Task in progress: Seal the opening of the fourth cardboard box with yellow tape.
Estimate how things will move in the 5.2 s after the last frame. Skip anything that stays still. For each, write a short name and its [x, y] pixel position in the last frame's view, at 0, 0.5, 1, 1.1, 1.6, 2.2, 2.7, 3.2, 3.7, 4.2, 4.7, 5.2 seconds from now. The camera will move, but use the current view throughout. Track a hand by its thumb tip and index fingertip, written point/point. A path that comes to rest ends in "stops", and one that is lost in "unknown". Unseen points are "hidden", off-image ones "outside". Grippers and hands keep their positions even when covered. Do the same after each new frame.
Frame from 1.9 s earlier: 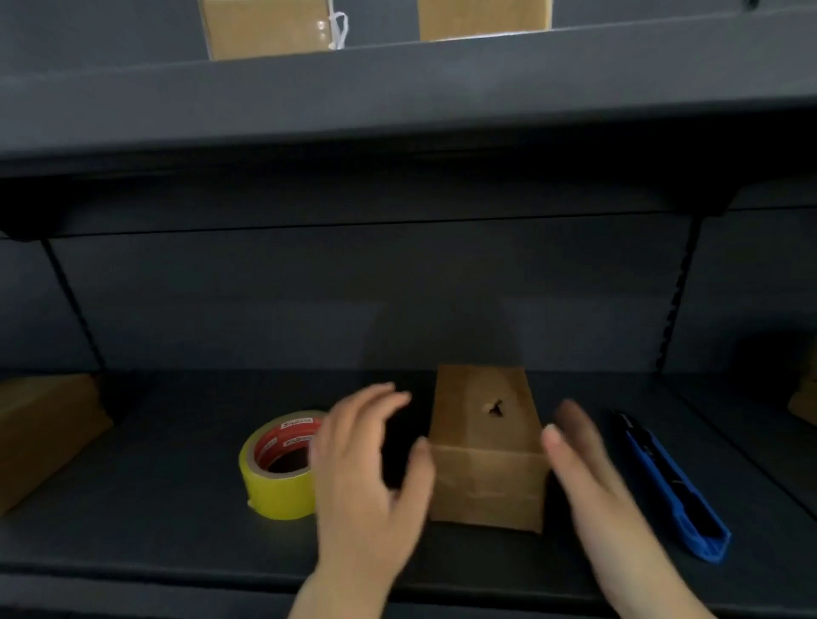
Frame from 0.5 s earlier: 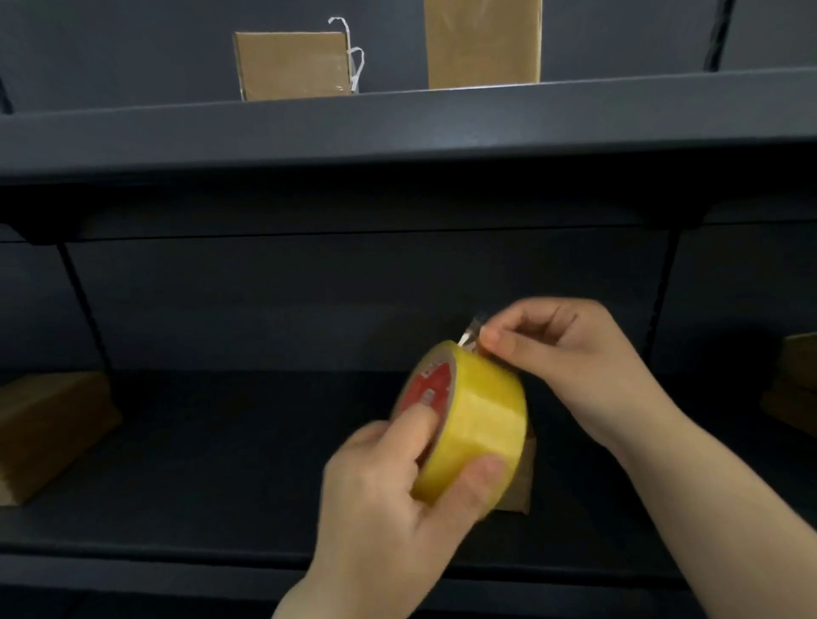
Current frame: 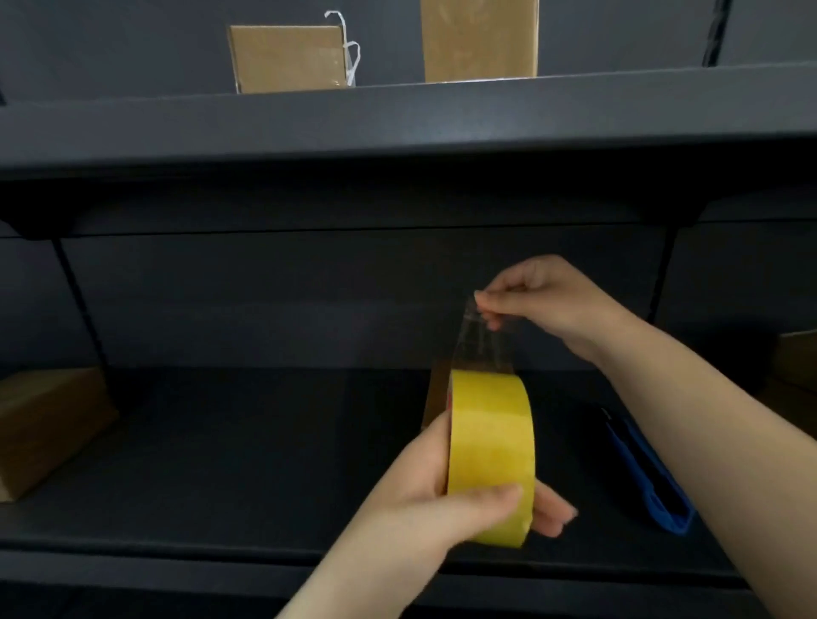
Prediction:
small brown cardboard box: [437, 393] [437, 393] [437, 393] [437, 393] [437, 393] [437, 393] [437, 393] [453, 404] [414, 438] [430, 525] [455, 466] [483, 412]
yellow tape roll: [490, 457] [493, 490] [478, 493] [478, 494] [476, 498] [470, 496] [462, 499] [447, 494] [387, 533] [360, 568] [396, 504] [453, 493]
left hand: [519, 459]/[528, 412] [531, 456]/[540, 445] [502, 465]/[521, 453] [502, 466]/[522, 454] [500, 466]/[517, 452] [492, 469]/[505, 460] [503, 469]/[503, 460] [471, 467]/[486, 462] [396, 543]/[440, 483] [353, 527]/[407, 533] [407, 457]/[440, 487] [471, 444]/[496, 462]
right hand: [468, 299]/[473, 314] [470, 330]/[476, 342] [463, 345]/[469, 354] [463, 347]/[467, 355] [466, 357]/[471, 360] [434, 369]/[449, 343] [440, 337]/[465, 357] [462, 328]/[472, 334] [466, 577]/[444, 416] [460, 608]/[451, 429] [466, 494]/[495, 370] [505, 379]/[506, 348]

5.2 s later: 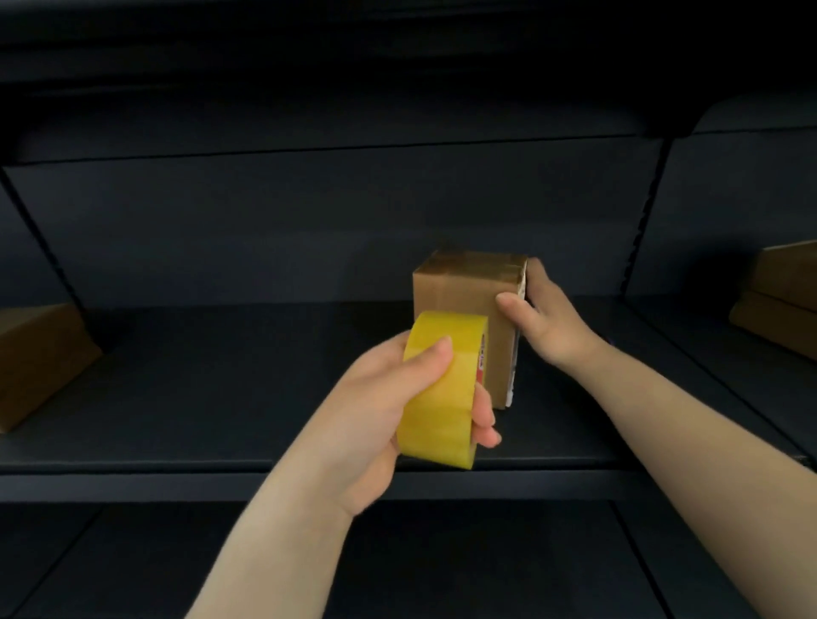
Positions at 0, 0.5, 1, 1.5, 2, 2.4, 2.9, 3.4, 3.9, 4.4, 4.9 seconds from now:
small brown cardboard box: [472, 306] [463, 297] [434, 323] [444, 375] [446, 323] [443, 311] [425, 312] stops
yellow tape roll: [443, 389] [455, 390] [413, 410] [373, 474] [373, 418] [422, 415] [427, 412] [407, 407] [402, 395] [427, 385] [439, 396]
left hand: [461, 340]/[485, 361] [479, 337]/[493, 354] [426, 357]/[456, 383] [371, 432]/[391, 441] [407, 389]/[434, 386] [432, 348]/[452, 370] [447, 347]/[459, 368] [435, 388]/[450, 370] [423, 358]/[384, 321] [440, 332]/[437, 298] [445, 328]/[441, 301]
right hand: [493, 292]/[494, 267] [499, 232]/[478, 270] [475, 273]/[476, 247] [453, 486]/[463, 360] [449, 322]/[478, 270] [480, 253]/[459, 288] [460, 266]/[492, 275] [395, 321]/[432, 283] [386, 316]/[429, 276] [413, 286]/[436, 267] [548, 332]/[591, 334]

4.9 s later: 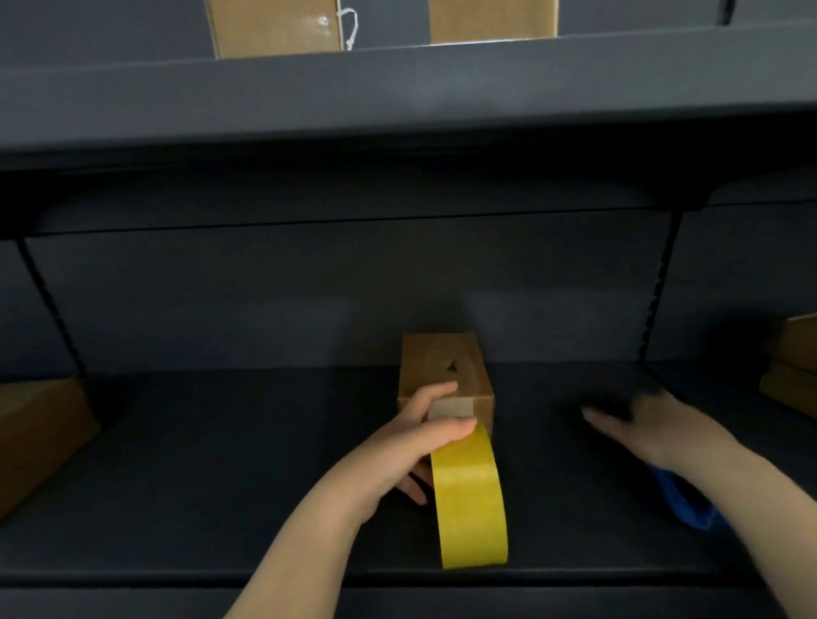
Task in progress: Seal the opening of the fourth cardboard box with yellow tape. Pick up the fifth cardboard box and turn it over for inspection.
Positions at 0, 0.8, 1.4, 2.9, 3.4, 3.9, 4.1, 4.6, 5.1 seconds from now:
yellow tape roll: [468, 494] [477, 497] [476, 499] hidden hidden hidden [617, 469] [596, 465] [566, 447]
blue utility knife: [680, 495] [558, 399] [548, 400] hidden hidden hidden outside outside outside
larger cardboard box with white shipping label: [792, 366] [792, 366] [792, 366] [792, 366] [792, 366] [792, 366] [792, 366] [792, 366] outside
left hand: [473, 418]/[465, 382] [489, 426]/[470, 378] [490, 421]/[470, 368] unknown
right hand: [576, 410]/[618, 408] [562, 423]/[529, 378] [523, 396]/[482, 377] unknown

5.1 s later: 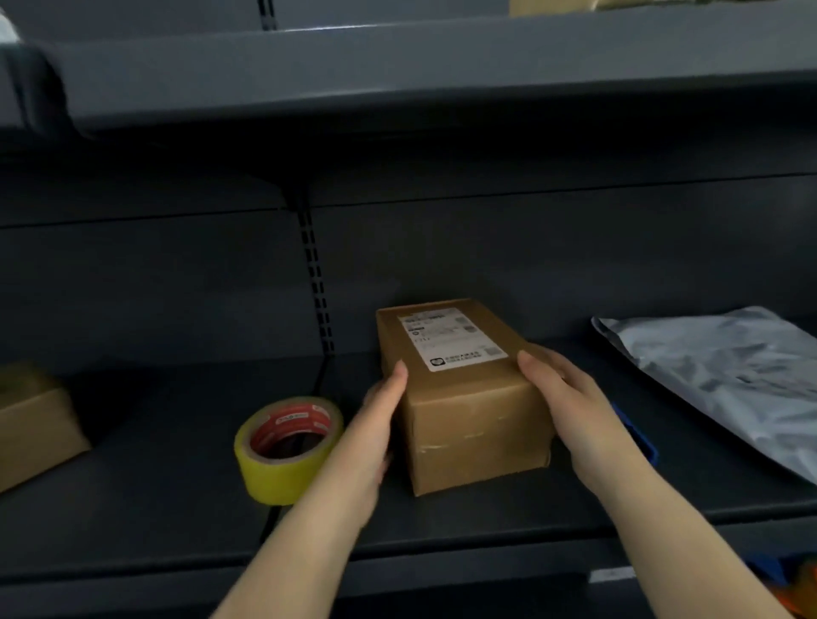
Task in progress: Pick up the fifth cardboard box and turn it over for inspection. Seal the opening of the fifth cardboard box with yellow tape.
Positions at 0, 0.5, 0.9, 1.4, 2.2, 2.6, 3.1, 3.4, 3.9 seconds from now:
yellow tape roll: [288, 449] [288, 449] [288, 449] [288, 449] [288, 449] [288, 449] [280, 427] [268, 413] [295, 364]
larger cardboard box with white shipping label: [465, 393] [423, 388] [373, 368] [373, 342] [386, 366] [367, 391] stops
left hand: [409, 361]/[419, 365] [351, 377]/[372, 369] [300, 377]/[326, 363] [323, 415]/[311, 329] [359, 421]/[292, 321] [334, 386]/[325, 340] [306, 423]/[275, 435] [272, 415]/[257, 408] [203, 402]/[210, 415]
right hand: [521, 347]/[519, 332] [469, 373]/[476, 352] [432, 388]/[445, 335] [374, 439]/[408, 348] [452, 389]/[434, 387] [470, 371]/[456, 338] [359, 434]/[369, 387] [339, 433]/[359, 383] [213, 313]/[232, 297]

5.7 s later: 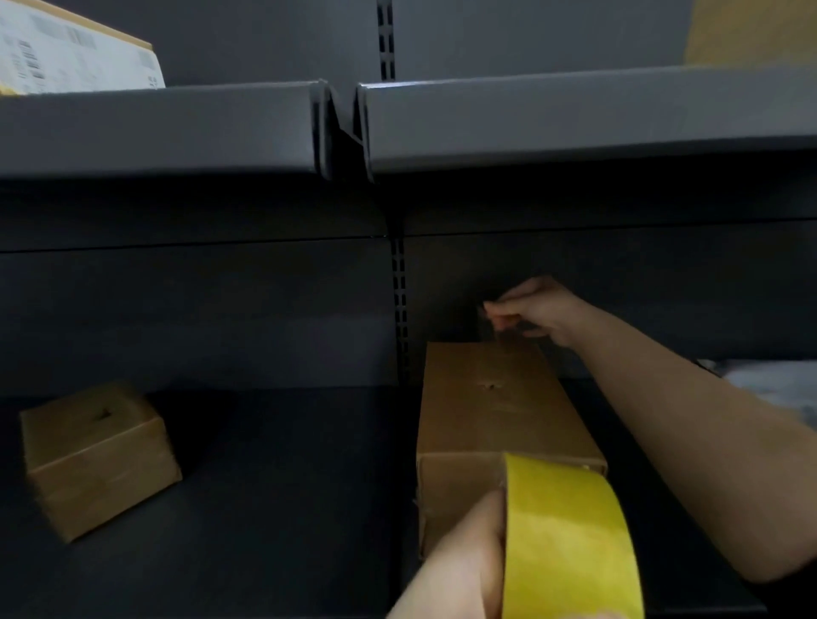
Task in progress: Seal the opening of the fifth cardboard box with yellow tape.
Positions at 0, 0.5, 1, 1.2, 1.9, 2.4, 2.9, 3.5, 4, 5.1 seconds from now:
yellow tape roll: hidden hidden [523, 606] outside outside outside outside [476, 617] outside outside
larger cardboard box with white shipping label: [504, 428] [504, 428] [504, 428] [504, 428] [504, 428] [504, 428] [504, 428] [488, 429] [473, 486] [475, 509]
right hand: [477, 310]/[487, 311] [470, 331]/[476, 332] [484, 349]/[494, 350] [487, 297]/[496, 307] [433, 383]/[465, 345] [462, 329]/[469, 328] [424, 425]/[422, 378] [466, 330]/[477, 340] [526, 429]/[510, 354] outside/[485, 480]

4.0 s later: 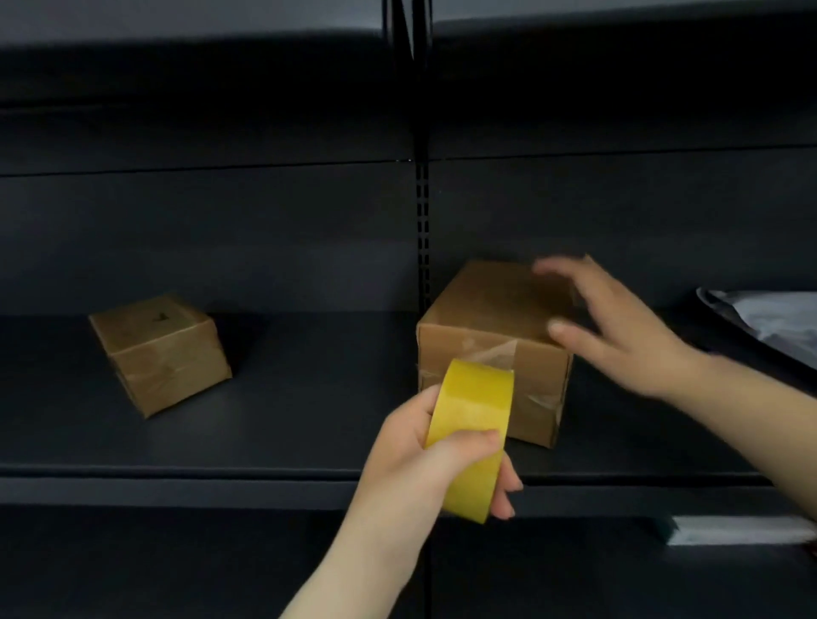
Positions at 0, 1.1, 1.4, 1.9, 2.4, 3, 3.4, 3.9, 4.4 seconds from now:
yellow tape roll: [470, 439] [398, 467] [356, 465] [408, 391] [444, 354] [479, 362] [493, 390] [504, 442] [469, 461]
larger cardboard box with white shipping label: [498, 345] [498, 370] [492, 379] [469, 281] [485, 300] [492, 292] [491, 311] [500, 354] [507, 354]
left hand: [505, 436]/[512, 414] [387, 440]/[416, 429] [316, 432]/[363, 422] [391, 306]/[458, 350] [461, 300]/[494, 329] [518, 321]/[525, 327] [524, 347]/[533, 360] [545, 446]/[549, 406] [509, 452]/[523, 414]
right hand: [544, 316]/[532, 258] [518, 491]/[505, 357] [494, 495]/[481, 371] [490, 387]/[518, 225] [535, 252]/[540, 186] [551, 190]/[550, 199] [536, 218]/[524, 272] [523, 257]/[521, 308] [577, 446]/[551, 319]

